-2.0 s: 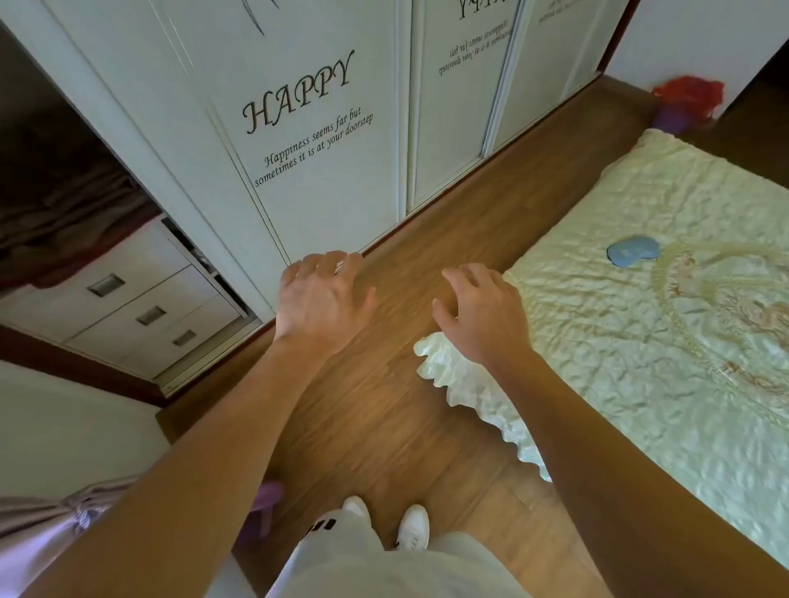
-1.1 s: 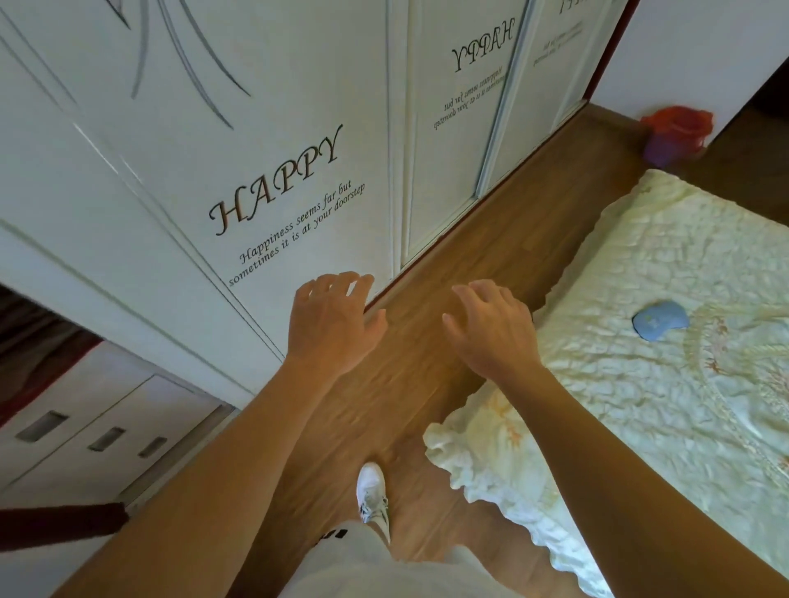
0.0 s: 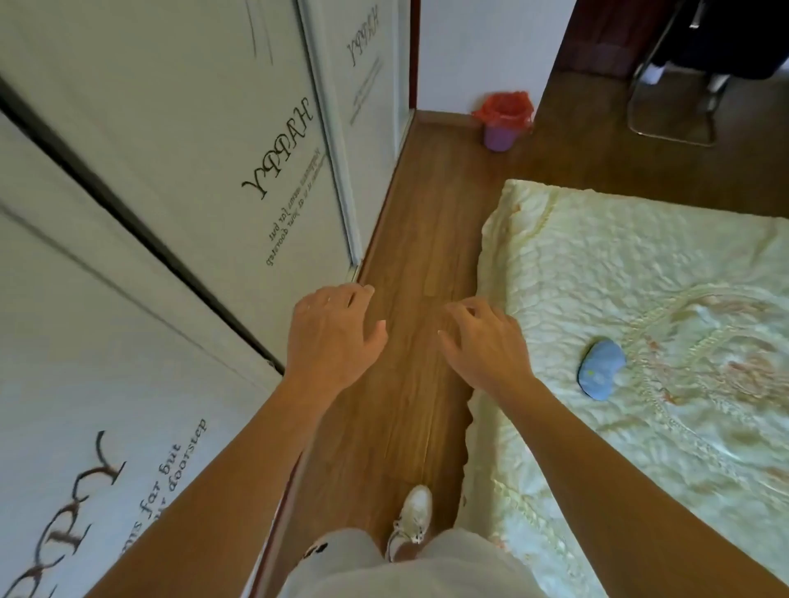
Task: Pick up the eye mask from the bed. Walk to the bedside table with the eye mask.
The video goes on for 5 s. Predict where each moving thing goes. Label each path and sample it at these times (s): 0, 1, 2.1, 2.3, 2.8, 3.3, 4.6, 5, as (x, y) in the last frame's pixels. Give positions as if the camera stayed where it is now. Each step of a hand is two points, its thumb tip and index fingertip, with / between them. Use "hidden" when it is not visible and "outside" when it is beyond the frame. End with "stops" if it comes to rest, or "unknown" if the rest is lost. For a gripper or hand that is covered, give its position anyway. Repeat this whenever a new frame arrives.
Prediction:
light blue eye mask with black backing: (599, 369) (599, 369) (599, 369) (599, 369) (602, 369) (597, 371) (749, 235) (739, 234)
left hand: (379, 323)/(363, 296) (546, 129)/(544, 121) (652, 293)/(658, 293) (622, 324)/(634, 323) (586, 357)/(612, 369) (599, 358)/(605, 365) (743, 218)/(736, 232) (737, 221)/(740, 227)
right hand: (440, 332)/(449, 311) (557, 179)/(572, 175) (634, 340)/(659, 343) (607, 360)/(628, 366) (582, 381)/(607, 381) (590, 383)/(597, 381) (770, 218)/outside (758, 242)/(761, 204)

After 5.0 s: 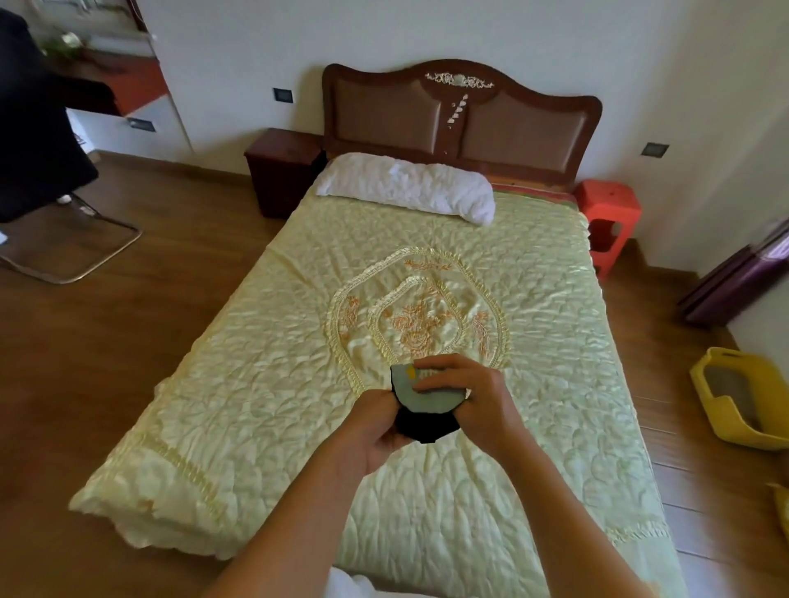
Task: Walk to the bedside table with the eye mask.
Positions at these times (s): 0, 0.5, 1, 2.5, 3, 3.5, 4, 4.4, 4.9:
light blue eye mask with black backing: (427, 401) (420, 388) (413, 385) outside outside outside outside outside outside
left hand: (419, 403)/(430, 405) (405, 356)/(426, 376) (418, 382)/(417, 376) outside/(194, 590) outside outside outside outside outside
right hand: (452, 400)/(418, 386) (445, 396)/(407, 378) (437, 373)/(439, 349) (232, 567)/(222, 580) outside outside outside outside outside

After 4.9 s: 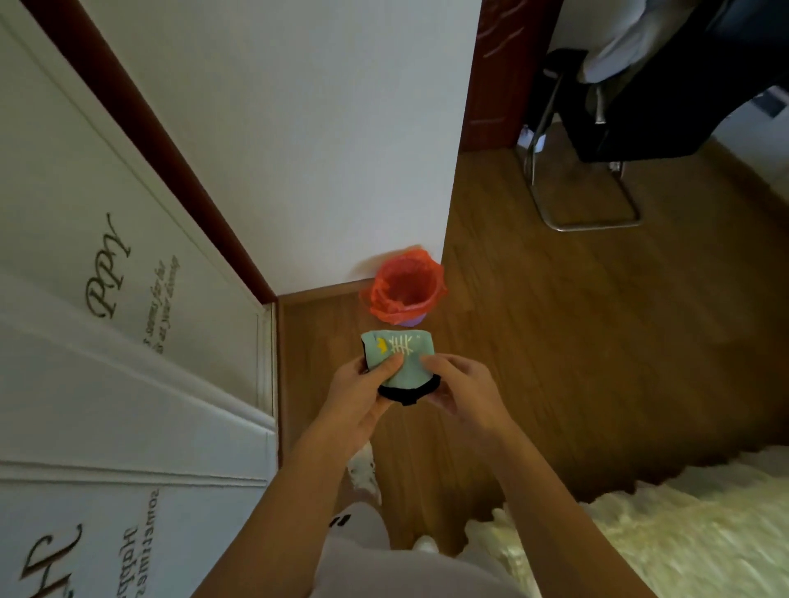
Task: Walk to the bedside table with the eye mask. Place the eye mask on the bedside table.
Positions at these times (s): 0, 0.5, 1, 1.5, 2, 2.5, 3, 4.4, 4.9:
light blue eye mask with black backing: (401, 364) (449, 220) (603, 241) outside outside outside outside outside outside
left hand: (400, 361)/(402, 353) (452, 213)/(454, 207) (610, 236)/(612, 241) outside outside outside outside outside outside
right hand: (421, 360)/(415, 360) (468, 222)/(460, 228) (618, 249)/(610, 251) outside outside outside outside outside outside

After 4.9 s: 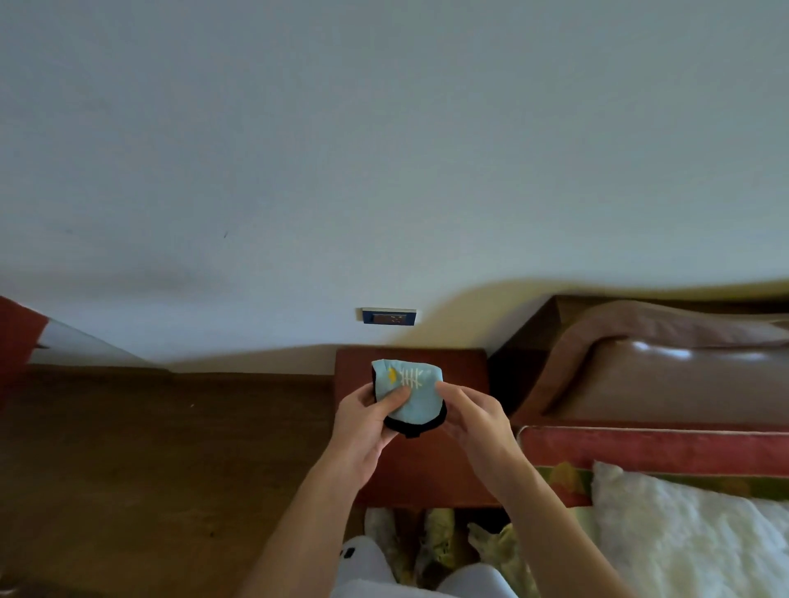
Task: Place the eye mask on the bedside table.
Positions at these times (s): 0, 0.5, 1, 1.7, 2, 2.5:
light blue eye mask with black backing: (409, 396) (423, 412) (414, 421) (413, 418) (412, 420) (415, 401)
left hand: (408, 396)/(403, 382) (420, 413)/(416, 404) (413, 419)/(410, 420) (415, 458)/(415, 423) (417, 466)/(416, 430) (421, 448)/(417, 413)
right hand: (435, 390)/(424, 397) (453, 412)/(457, 409) (448, 467)/(452, 451) (448, 483)/(459, 448) (447, 482)/(459, 447) (444, 477)/(459, 446)

